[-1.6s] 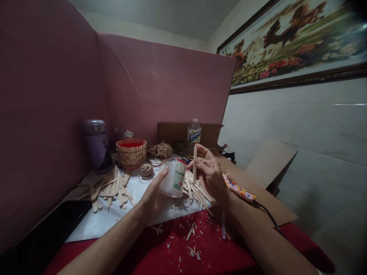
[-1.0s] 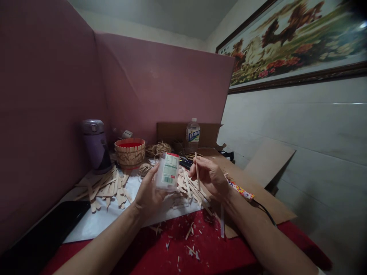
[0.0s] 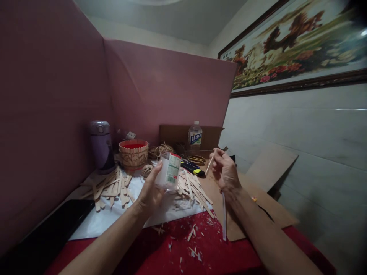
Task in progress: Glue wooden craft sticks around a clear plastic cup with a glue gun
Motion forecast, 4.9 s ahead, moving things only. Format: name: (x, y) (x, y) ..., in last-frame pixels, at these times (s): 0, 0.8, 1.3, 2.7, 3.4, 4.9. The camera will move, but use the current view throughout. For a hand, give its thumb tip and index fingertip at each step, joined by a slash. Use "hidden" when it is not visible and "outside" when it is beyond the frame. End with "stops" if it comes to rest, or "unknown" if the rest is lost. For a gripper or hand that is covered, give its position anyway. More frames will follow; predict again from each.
clear plastic cup with label: (169, 171) (182, 184) (183, 186) (184, 187) stops
wooden craft stick: (210, 163) (192, 186) (188, 184) (190, 184) stops
left hand: (165, 163)/(169, 161) (179, 173)/(185, 172) (181, 175)/(188, 174) (181, 177)/(188, 175) stops
right hand: (214, 152)/(217, 150) (194, 163)/(196, 164) stops

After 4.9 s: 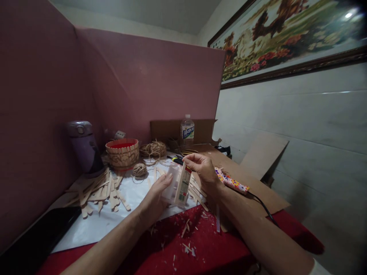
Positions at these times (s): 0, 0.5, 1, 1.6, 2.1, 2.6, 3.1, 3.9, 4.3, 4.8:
clear plastic cup with label: (177, 186) (175, 184) (170, 178) (169, 178) (169, 179) (169, 180) (169, 180) (169, 180) (172, 180) (174, 185)
wooden craft stick: (180, 183) (177, 179) (171, 174) (169, 174) (171, 174) (173, 174) (173, 174) (172, 174) (173, 175) (175, 181)
left hand: (173, 175)/(180, 172) (170, 172)/(179, 170) (164, 169)/(172, 165) (162, 168)/(173, 166) (164, 170)/(172, 165) (165, 170)/(173, 166) (166, 171)/(173, 167) (166, 171)/(173, 165) (166, 172)/(173, 165) (167, 172)/(178, 167)
right hand: (182, 160)/(183, 161) (186, 153)/(180, 156) (173, 172)/(176, 154) (174, 177)/(174, 153) (170, 177)/(176, 155) unknown

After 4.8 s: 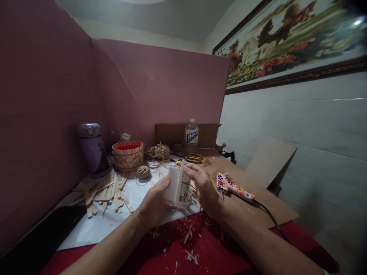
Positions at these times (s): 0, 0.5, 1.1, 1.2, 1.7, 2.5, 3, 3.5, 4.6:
clear plastic cup with label: (178, 188) (179, 189) (184, 189) (185, 190) (186, 190) (182, 182) (179, 183) (180, 181) (181, 180)
wooden craft stick: (179, 184) (181, 184) (182, 180) (185, 180) (187, 184) (182, 176) (179, 174) (182, 173) (182, 175)
left hand: (172, 175)/(182, 171) (173, 176)/(182, 170) (183, 184)/(188, 178) (185, 186)/(188, 178) (186, 187)/(187, 173) (179, 181)/(182, 169) (179, 181)/(183, 168) (189, 193)/(174, 162) (187, 192)/(172, 163)
right hand: (184, 167)/(182, 170) (183, 170)/(182, 173) (186, 166)/(188, 171) (188, 163)/(189, 169) (188, 164)/(189, 167) (182, 171)/(181, 157) (179, 177)/(179, 157) (183, 173)/(181, 154) (183, 172)/(182, 155)

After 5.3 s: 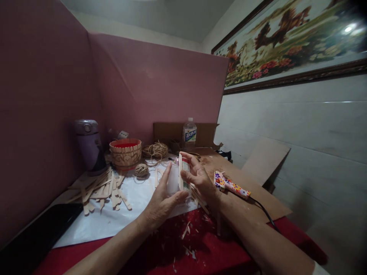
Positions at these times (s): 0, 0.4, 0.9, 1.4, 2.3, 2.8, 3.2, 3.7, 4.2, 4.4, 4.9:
clear plastic cup with label: (179, 177) (179, 177) (179, 177) (179, 178) (179, 178) (179, 178) (177, 179) (174, 185) (175, 187) (176, 187) (179, 186)
wooden craft stick: (181, 173) (181, 173) (181, 172) (181, 172) (181, 173) (181, 172) (180, 175) (177, 185) (178, 191) (178, 190) (179, 184)
left hand: (185, 189)/(171, 161) (187, 188)/(171, 161) (188, 188)/(172, 161) (189, 190)/(172, 161) (187, 191)/(173, 161) (185, 190)/(173, 161) (176, 175)/(167, 161) (174, 174)/(165, 159) (177, 178)/(172, 164) (178, 181)/(171, 163) (180, 184)/(168, 163)
right hand: (181, 171)/(181, 154) (180, 171)/(180, 155) (180, 170)/(181, 153) (180, 170)/(181, 154) (180, 172)/(180, 154) (180, 170)/(181, 154) (185, 163)/(183, 155) (182, 167)/(183, 174) (179, 170)/(181, 178) (180, 169)/(180, 177) (180, 166)/(180, 173)

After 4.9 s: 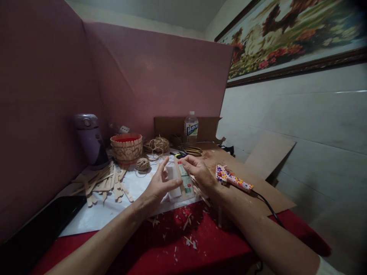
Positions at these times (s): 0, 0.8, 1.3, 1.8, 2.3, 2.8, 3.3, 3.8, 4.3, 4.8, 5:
wooden craft stick: (179, 177) (183, 174) (183, 176) (182, 176) (185, 182) stops
left hand: (180, 177)/(169, 157) (184, 180)/(167, 157) (185, 182)/(171, 159) (185, 180)/(169, 159) (188, 180)/(172, 159) stops

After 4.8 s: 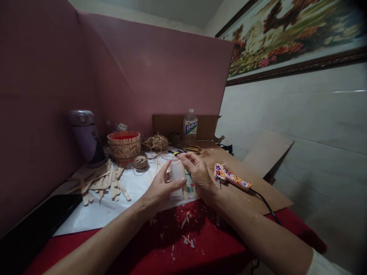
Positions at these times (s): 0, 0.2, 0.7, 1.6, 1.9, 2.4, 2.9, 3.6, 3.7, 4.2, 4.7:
clear plastic cup with label: (181, 180) (182, 180) (181, 178) (181, 177) (180, 177) (185, 187) (175, 175) (172, 172) stops
wooden craft stick: (184, 181) (184, 181) (185, 181) (178, 176) (177, 177) (186, 157) (182, 153) (164, 155) stops
left hand: (186, 176)/(172, 159) (187, 177)/(173, 160) (186, 177)/(171, 159) (178, 166)/(181, 156) (179, 169)/(176, 156) (187, 185)/(187, 170) (182, 172)/(176, 163) (183, 176)/(173, 156) (182, 174)/(172, 156) (182, 175)/(169, 154) (174, 167)/(166, 156)
right hand: (180, 156)/(181, 159) (181, 156)/(181, 159) (182, 155)/(182, 158) (183, 155)/(181, 157) (184, 155)/(182, 157) (195, 147)/(200, 152) (192, 147)/(191, 154) (182, 158)/(183, 163) (183, 158)/(182, 162) (179, 158)/(180, 163) (178, 161)/(180, 164)

